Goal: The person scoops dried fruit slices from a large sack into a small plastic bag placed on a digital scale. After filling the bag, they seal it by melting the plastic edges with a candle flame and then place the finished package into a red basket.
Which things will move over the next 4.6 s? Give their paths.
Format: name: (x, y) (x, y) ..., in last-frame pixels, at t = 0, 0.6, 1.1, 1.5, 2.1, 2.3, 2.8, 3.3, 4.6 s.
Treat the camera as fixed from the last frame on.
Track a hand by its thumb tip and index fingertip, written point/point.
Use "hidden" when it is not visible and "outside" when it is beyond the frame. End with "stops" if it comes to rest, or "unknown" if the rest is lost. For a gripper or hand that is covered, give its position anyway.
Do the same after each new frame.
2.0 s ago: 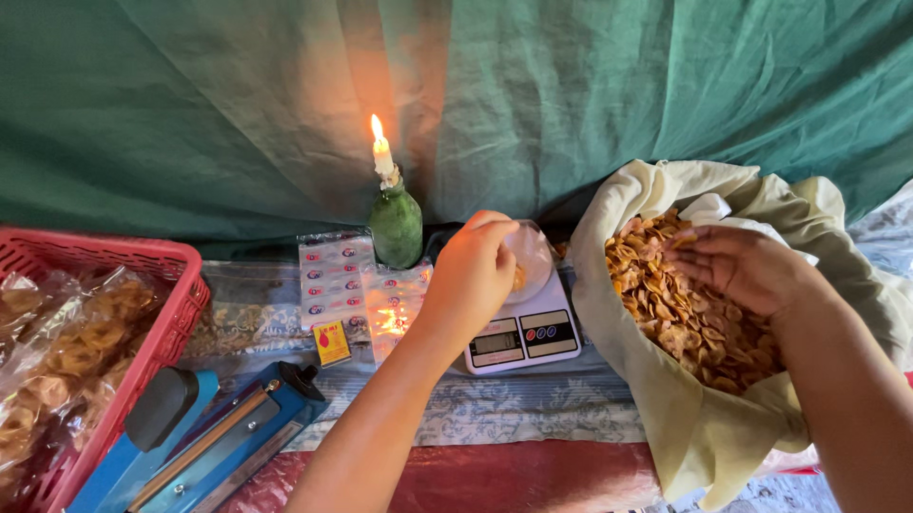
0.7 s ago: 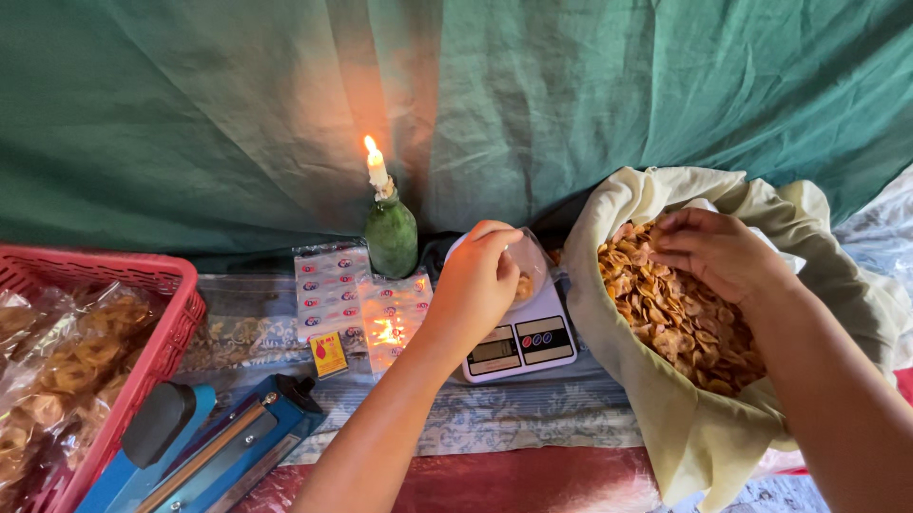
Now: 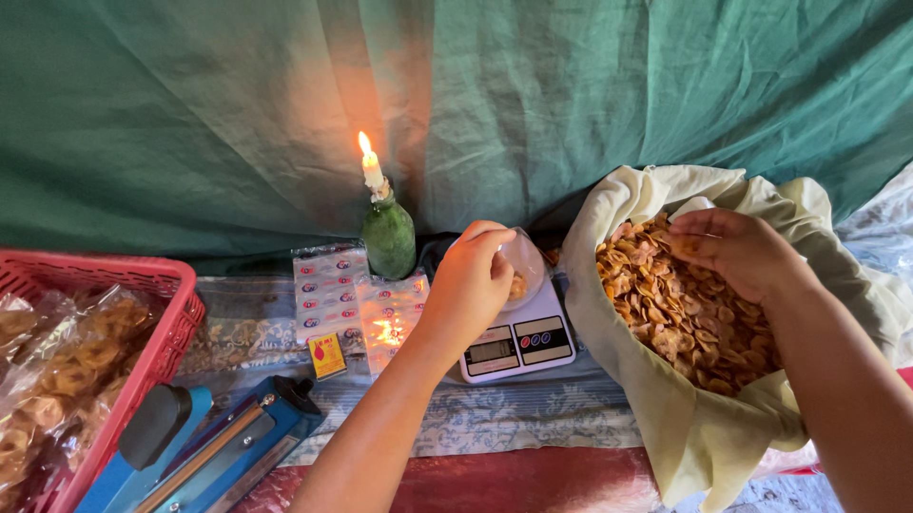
small clear plastic bag of dried fruit slices: (521, 271) (505, 259) (518, 263) (521, 269) (511, 258) (508, 255) (511, 258) (498, 255) (508, 270)
dried fruit slice: hidden hidden (654, 250) (524, 254) hidden hidden hidden hidden hidden
dried fruit slice: hidden hidden hidden hidden hidden (669, 277) (544, 239) hidden hidden
left hand: (500, 258)/(510, 236) (492, 255)/(502, 226) (499, 260)/(510, 227) (499, 262)/(515, 231) (497, 254)/(504, 220) (495, 251)/(502, 217) (503, 261)/(509, 223) (498, 258)/(509, 229) (507, 311)/(506, 303)
right hand: (695, 242)/(678, 226) (666, 290)/(657, 270) (657, 250)/(653, 244) (547, 250)/(541, 237) (666, 290)/(667, 283) (672, 281)/(674, 274) (562, 248)/(557, 236) (559, 239)/(554, 228) (656, 290)/(649, 283)

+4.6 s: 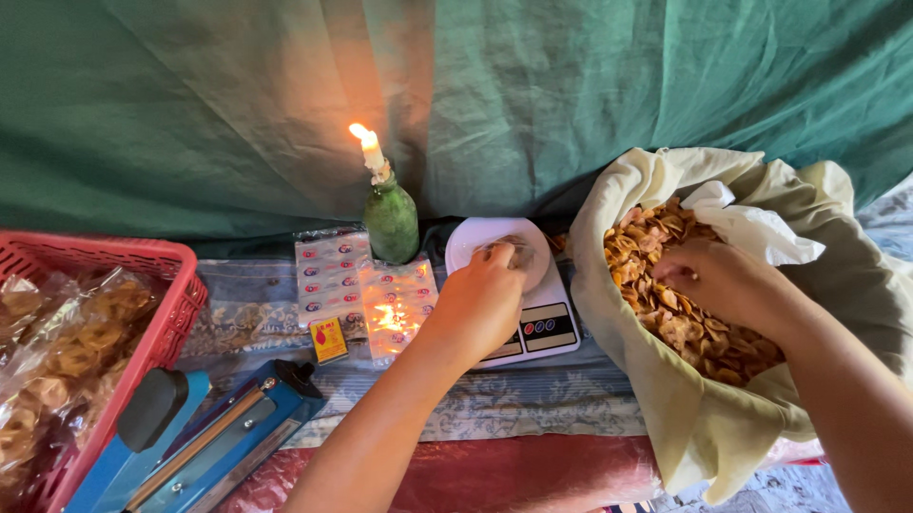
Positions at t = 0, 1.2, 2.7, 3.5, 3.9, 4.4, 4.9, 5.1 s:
small clear plastic bag of dried fruit slices: (512, 256) (526, 257) (534, 266) (513, 252) (507, 249) stops
left hand: (511, 298)/(510, 291) (511, 244)/(522, 225) (520, 261)/(543, 229) (506, 279)/(516, 274) (502, 294)/(511, 283) (507, 301)/(517, 286) (496, 298)/(507, 277) (498, 297)/(504, 277)
right hand: (667, 277)/(660, 270) (660, 253)/(645, 246) (653, 254)/(653, 240) (602, 249)/(602, 239) (678, 242)/(667, 222) (683, 337)/(687, 282) (689, 259)/(686, 249) (665, 285)/(682, 277)

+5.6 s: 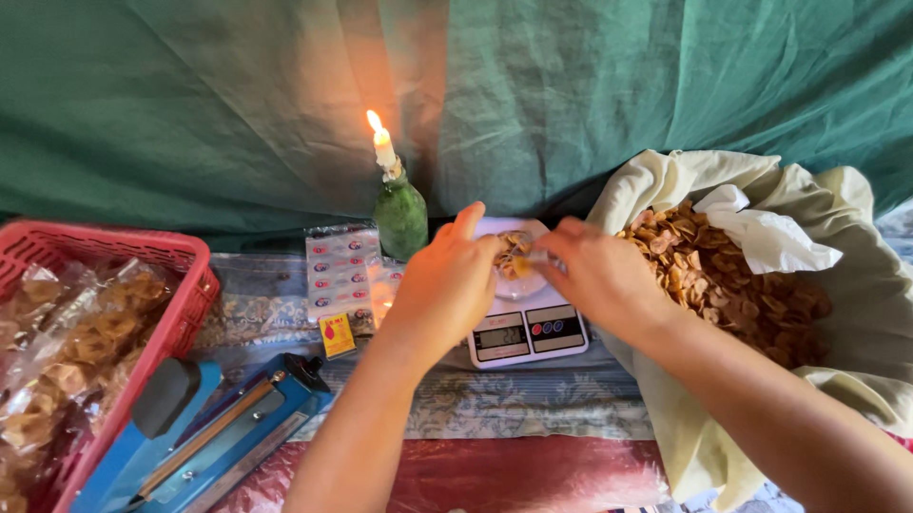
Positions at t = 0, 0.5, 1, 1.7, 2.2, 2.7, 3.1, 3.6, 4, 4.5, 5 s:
left hand: (484, 270)/(492, 255) (501, 303)/(517, 293) (510, 298)/(516, 294) (489, 295)/(501, 283) (487, 287)/(500, 270) (481, 289)/(495, 272) (482, 289)/(502, 264) (492, 296)/(510, 272) (507, 305)/(515, 296) (479, 289)/(480, 270) (478, 278)/(483, 268)
right hand: (534, 263)/(539, 251) (601, 277)/(585, 262) (581, 294)/(552, 269) (706, 271)/(695, 255) (698, 270)/(695, 264) (696, 272)/(691, 260) (537, 263)/(529, 245) (587, 287)/(570, 267) (564, 311)/(550, 280) (569, 289)/(554, 271) (568, 259)/(575, 260)

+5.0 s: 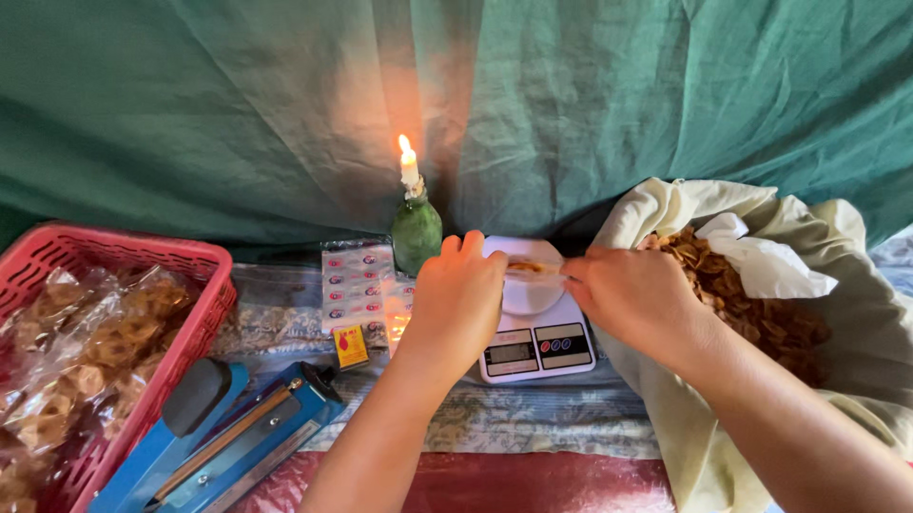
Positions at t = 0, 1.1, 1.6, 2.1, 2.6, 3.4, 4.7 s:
small clear plastic bag of dried fruit slices: (531, 268) (508, 228) (513, 207) (504, 203) (500, 209) (498, 217) (514, 218)
left hand: (486, 288)/(491, 279) (489, 204)/(482, 199) (456, 190)/(453, 190) (463, 190)/(481, 195) (454, 196)/(471, 201) (455, 203)/(462, 193) (487, 222)/(478, 203)
right hand: (573, 271)/(580, 272) (566, 189)/(570, 139) (548, 185)/(533, 188) (549, 182)/(536, 181) (544, 182)/(535, 178) (547, 198)/(533, 186) (545, 211)/(540, 195)

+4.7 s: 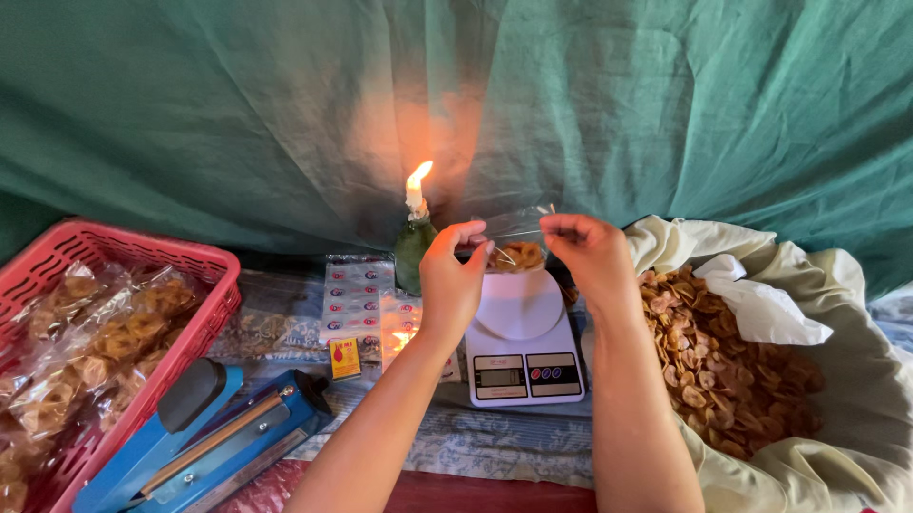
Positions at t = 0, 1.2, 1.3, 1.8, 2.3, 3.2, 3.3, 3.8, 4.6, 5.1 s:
small clear plastic bag of dried fruit slices: (516, 244) (523, 261) (520, 262) (517, 272) (518, 274) (502, 258) (514, 263) (536, 258) (543, 282) (562, 266)
left hand: (490, 246)/(483, 227) (497, 251)/(487, 243) (494, 244)/(490, 243) (490, 242)/(480, 247) (499, 246)/(490, 249) (467, 226)/(464, 230) (478, 233)/(475, 235) (491, 238)/(483, 243) (521, 265)/(522, 261) (501, 254)/(504, 249)
right hand: (548, 239)/(543, 223) (566, 242)/(557, 238) (564, 243)/(555, 238) (560, 251)/(552, 232) (545, 259)/(540, 249) (577, 225)/(566, 204) (566, 233)/(552, 214) (561, 232)/(554, 226) (556, 254)/(547, 246) (594, 237)/(587, 227)

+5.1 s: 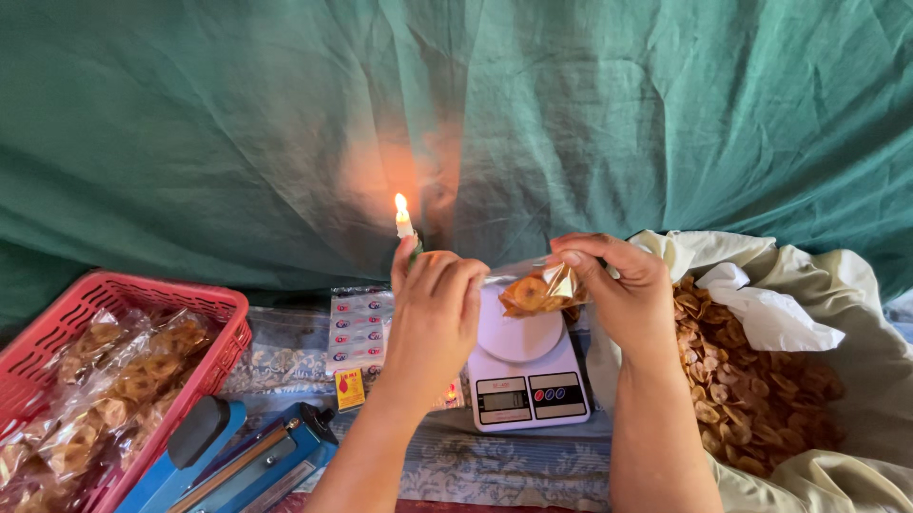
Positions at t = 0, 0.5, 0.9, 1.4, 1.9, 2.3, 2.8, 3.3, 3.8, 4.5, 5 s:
small clear plastic bag of dried fruit slices: (538, 286) (529, 302) (522, 307) (574, 280) (560, 291) (550, 284) (557, 287) (555, 291) (560, 291) (501, 305) (514, 314)
left hand: (477, 279)/(479, 274) (505, 294)/(499, 270) (492, 295)/(496, 288) (437, 266)/(440, 258) (513, 294)/(508, 288) (487, 273)/(487, 264) (500, 287)/(476, 250) (501, 287)/(496, 280) (488, 282)/(477, 243) (492, 283)/(491, 279) (501, 293)/(502, 292)
right hand: (569, 256)/(562, 247) (541, 273)/(535, 264) (535, 279)/(528, 271) (600, 252)/(595, 243) (586, 267)/(579, 255) (584, 259)/(581, 250) (587, 258)/(584, 247) (583, 267)/(576, 259) (582, 260)/(577, 249) (550, 293)/(541, 267) (532, 290)/(527, 285)

